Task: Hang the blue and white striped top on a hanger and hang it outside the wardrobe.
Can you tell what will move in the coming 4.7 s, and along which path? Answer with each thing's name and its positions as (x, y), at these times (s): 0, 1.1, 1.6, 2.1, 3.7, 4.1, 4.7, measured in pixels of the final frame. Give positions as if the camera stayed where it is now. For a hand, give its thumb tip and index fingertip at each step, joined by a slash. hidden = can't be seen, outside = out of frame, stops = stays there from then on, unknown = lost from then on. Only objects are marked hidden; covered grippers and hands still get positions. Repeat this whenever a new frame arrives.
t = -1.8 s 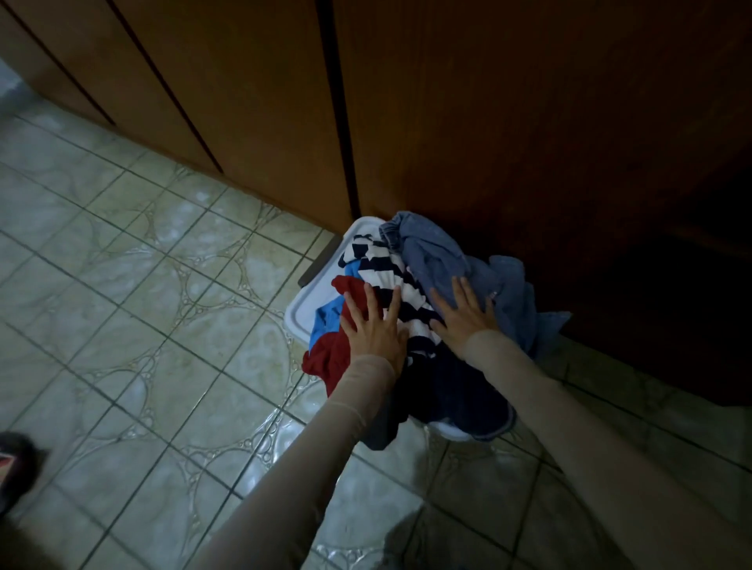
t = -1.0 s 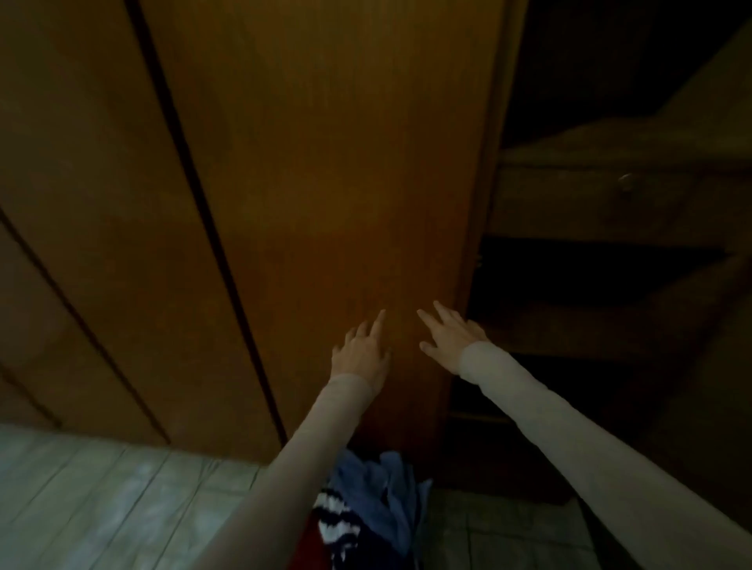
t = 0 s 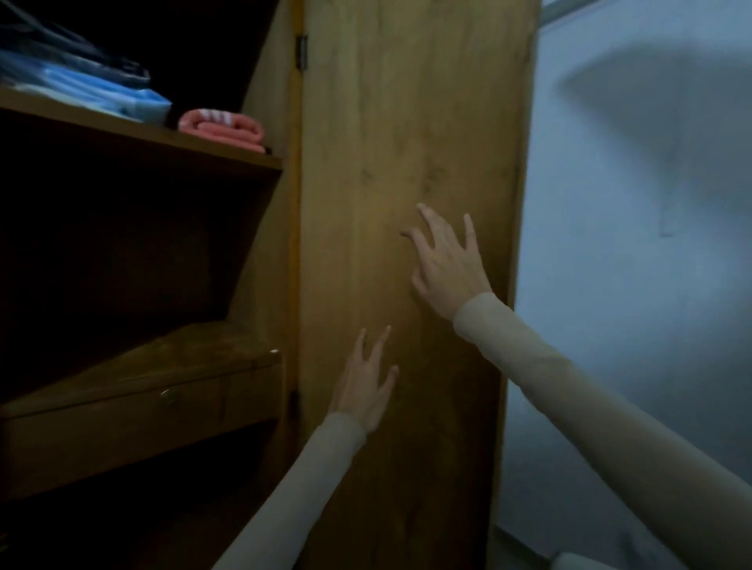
wooden wardrobe door: (405, 259) (385, 221) (232, 205) (86, 221) (154, 209) outside outside
left hand: (398, 362)/(388, 320) (442, 339)/(418, 291) (241, 332)/(258, 309) outside/(32, 364) (13, 256)/outside outside outside
right hand: (411, 266)/(405, 224) (459, 199)/(489, 155) (252, 164)/(286, 104) (16, 181)/(55, 135) unknown

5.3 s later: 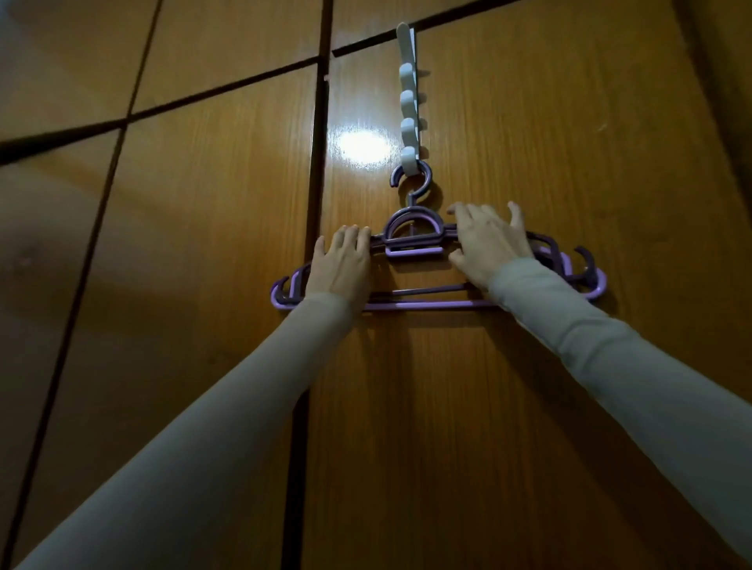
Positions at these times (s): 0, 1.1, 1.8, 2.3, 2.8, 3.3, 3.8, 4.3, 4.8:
dark brown plastic hanger: (415, 256) (419, 221) (599, 305) hidden hidden hidden hidden hidden hidden
purple plastic hanger: (416, 267) (422, 231) (600, 316) hidden hidden hidden hidden hidden hidden
left hand: (361, 260)/(366, 215) (360, 204)/(362, 199) (505, 267)/(507, 265) outside unknown
right hand: (450, 244)/(450, 201) (450, 182)/(451, 179) (622, 256)/(653, 272) unknown

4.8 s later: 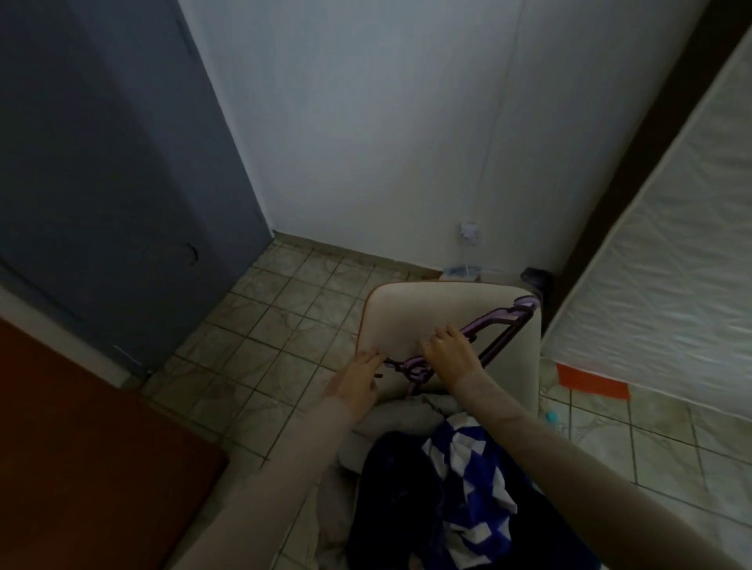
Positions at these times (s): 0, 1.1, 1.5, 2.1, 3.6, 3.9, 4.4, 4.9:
dark brown plastic hanger: (452, 364) (446, 340) (464, 326) (484, 357) (463, 205) (420, 198) (370, 46) (353, 24)
purple plastic hanger: (456, 362) (457, 393) stops
blue and white striped top: (468, 488) (468, 488) (468, 488) (473, 498) (391, 333) (327, 268) (305, 336) (334, 318)
left hand: (368, 373)/(385, 341) (352, 378)/(343, 346) (369, 405)/(355, 388) (469, 478)/(473, 460) (382, 105)/(403, 117) outside (238, 186)/(267, 183) (291, 116)/(334, 69)
right hand: (434, 349)/(429, 340) (433, 340)/(426, 328) (452, 311)/(446, 298) (498, 324)/(493, 306) (436, 219)/(465, 216) (400, 206)/(417, 189) (363, 67)/(383, 22) (340, 66)/(367, 13)

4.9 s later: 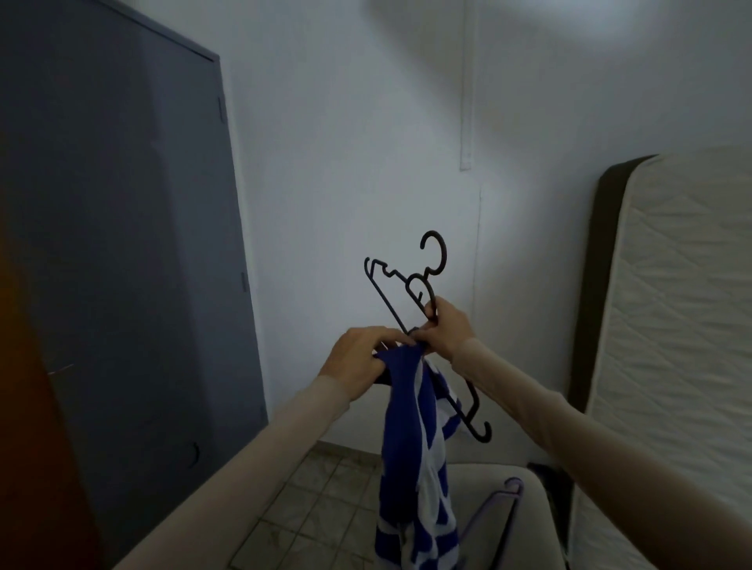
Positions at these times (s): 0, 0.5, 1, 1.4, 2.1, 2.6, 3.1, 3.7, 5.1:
dark brown plastic hanger: (417, 320) (419, 348) (400, 322) (379, 304) (392, 272) (396, 291) (371, 319) (357, 342) (361, 367)
blue and white striped top: (414, 464) (389, 455) (353, 453) (353, 448) (335, 463) (360, 412) (327, 410) (331, 429) (342, 467)
left hand: (394, 356)/(414, 339) (387, 304)/(370, 317) (329, 321)/(341, 333) (337, 320)/(327, 334) (348, 328)/(331, 337) (334, 263)/(332, 269) (303, 238)/(312, 247) (255, 261)/(261, 266) (313, 306)/(310, 311)
right hand: (409, 333)/(425, 318) (391, 348)/(416, 338) (433, 302)/(424, 299) (375, 321)/(386, 314) (398, 285)/(408, 283) (391, 321)/(404, 322) (382, 353)/(388, 350) (385, 367)/(391, 366) (375, 355)/(376, 358)

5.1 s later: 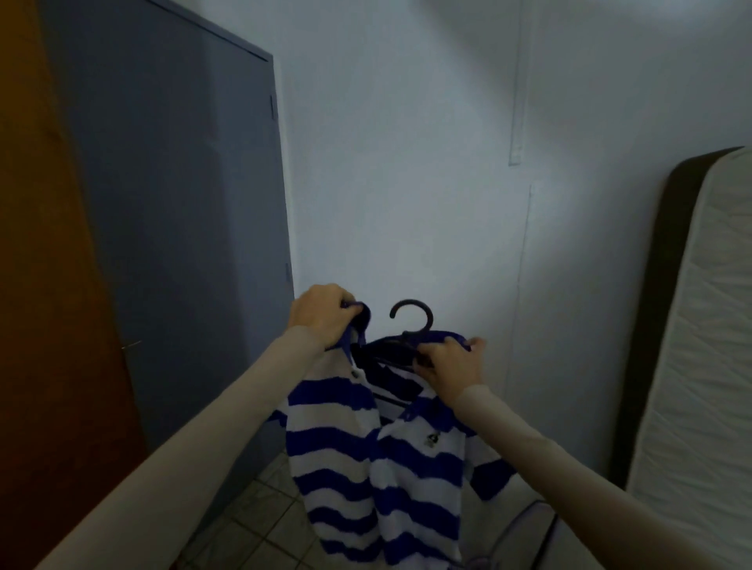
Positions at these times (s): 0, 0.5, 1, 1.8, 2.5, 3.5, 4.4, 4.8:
dark brown plastic hanger: (402, 362) (439, 379) (495, 415) (482, 416) (490, 431) (485, 461) stops
blue and white striped top: (382, 458) (463, 480) (513, 507) (480, 504) (483, 502) (485, 527) stops
left hand: (358, 300)/(355, 304) (424, 385)/(416, 339) (456, 403)/(449, 404) (453, 407)/(444, 391) (465, 422)/(459, 418) (474, 453)/(458, 448) (467, 493)/(467, 489) (477, 494)/(477, 489)
right hand: (417, 351)/(417, 354) (458, 362)/(456, 363) (519, 397)/(512, 380) (505, 457)/(520, 460) (501, 475)/(507, 471) (489, 487)/(490, 485) (484, 503)/(489, 504) (482, 502)/(483, 502)

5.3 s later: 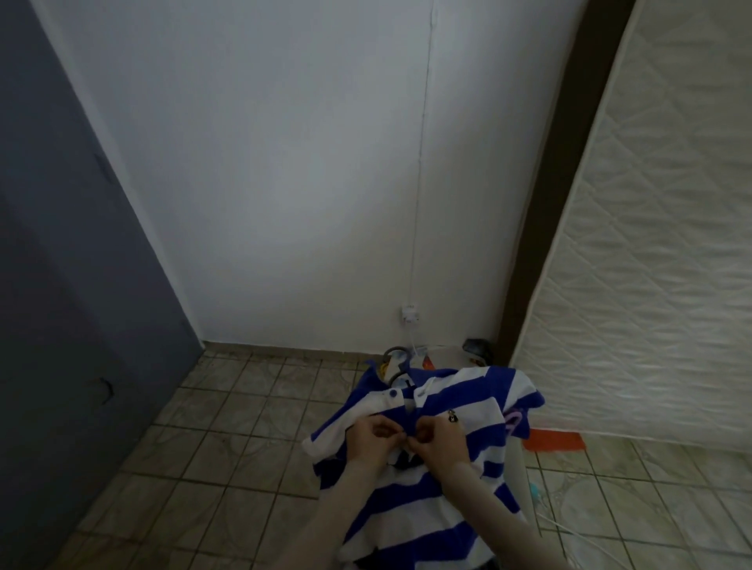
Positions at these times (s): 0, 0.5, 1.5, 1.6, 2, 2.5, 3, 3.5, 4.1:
left hand: (403, 432)/(403, 431) (402, 431)/(403, 429) (401, 424)/(401, 428) (398, 424)/(399, 429) (398, 428)/(396, 428) (395, 438)/(396, 435) (398, 444)/(396, 439) (403, 454)/(395, 447) (390, 404)/(388, 400)
right hand: (402, 434)/(411, 439) (405, 435)/(410, 432) (402, 430)/(408, 434) (403, 428)/(407, 433) (403, 423)/(409, 426) (398, 435)/(407, 434) (407, 444)/(408, 446) (402, 408)/(404, 392) (417, 412)/(422, 408)

